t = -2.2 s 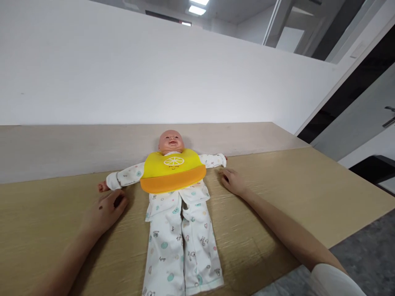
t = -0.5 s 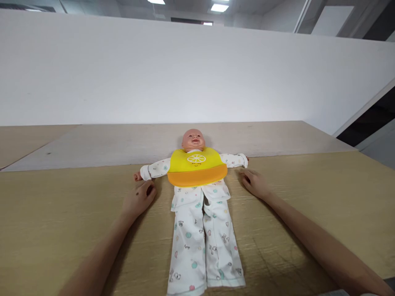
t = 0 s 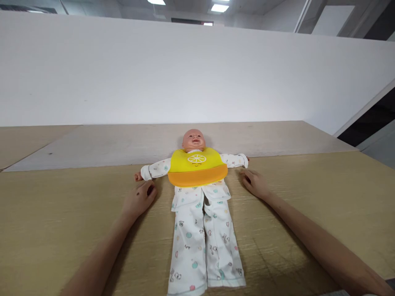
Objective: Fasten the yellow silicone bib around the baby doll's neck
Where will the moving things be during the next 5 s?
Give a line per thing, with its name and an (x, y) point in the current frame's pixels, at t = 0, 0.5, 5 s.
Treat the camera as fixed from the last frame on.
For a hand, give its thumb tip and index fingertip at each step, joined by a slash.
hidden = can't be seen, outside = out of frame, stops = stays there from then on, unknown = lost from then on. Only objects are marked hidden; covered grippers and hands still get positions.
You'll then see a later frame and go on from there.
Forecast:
yellow silicone bib with orange pocket: (197, 166) (197, 166) (213, 239)
baby doll in white patterned pajamas: (200, 191) (200, 191) (214, 226)
left hand: (155, 188)/(153, 191) (155, 188)/(154, 191) (197, 198)/(199, 179)

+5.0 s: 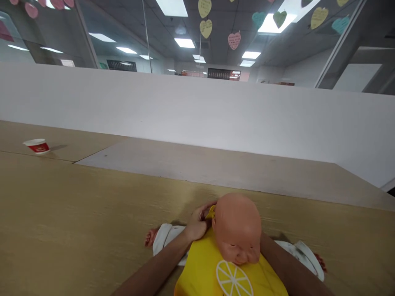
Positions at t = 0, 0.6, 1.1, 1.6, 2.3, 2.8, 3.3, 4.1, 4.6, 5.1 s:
yellow silicone bib with orange pocket: (232, 280) (233, 287) (232, 288) (231, 285) stops
baby doll in white patterned pajamas: (233, 263) (234, 271) (233, 272) stops
left hand: (219, 224)/(222, 204) (216, 220)/(214, 193) (213, 221)/(220, 200) (212, 220)/(219, 202) (208, 218)/(214, 205) (206, 215)/(213, 206) (206, 215)/(214, 206) (205, 214)/(212, 205) (206, 215)/(213, 205) (205, 214)/(210, 203)

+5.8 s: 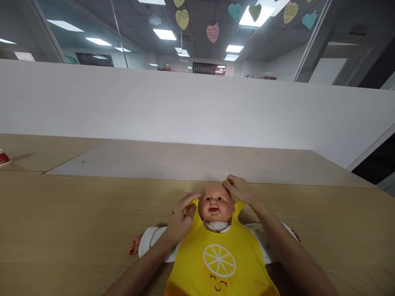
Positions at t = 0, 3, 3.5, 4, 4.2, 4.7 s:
yellow silicone bib with orange pocket: (219, 266) (347, 245) (351, 247) stops
left hand: (195, 205)/(201, 197) (200, 216)/(204, 210) (199, 216)/(204, 210) (196, 213)/(202, 208) (196, 213)/(202, 208) (191, 211)/(197, 209)
right hand: (224, 182)/(226, 187) (376, 208)/outside (386, 216)/(386, 218) (379, 218)/(383, 226) outside (275, 196)/(274, 199)

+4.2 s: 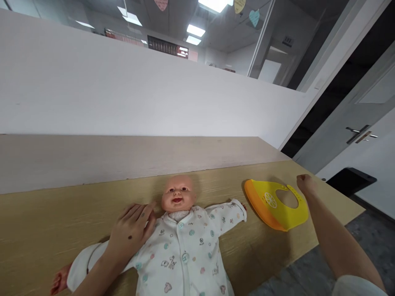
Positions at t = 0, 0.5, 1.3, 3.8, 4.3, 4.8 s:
baby doll in white patterned pajamas: (181, 257) (181, 257) (181, 257) (166, 257) (170, 242) (161, 221)
right hand: (299, 178)/(298, 179) (229, 179)/(229, 182) (223, 257)/(218, 256) unknown

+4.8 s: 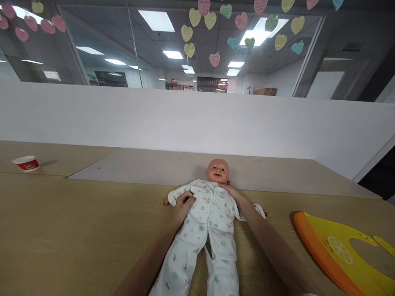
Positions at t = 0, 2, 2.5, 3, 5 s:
baby doll in white patterned pajamas: (210, 220) (213, 212) (214, 210) stops
left hand: (195, 199)/(190, 202) (196, 191)/(194, 194) (196, 189)/(194, 194) unknown

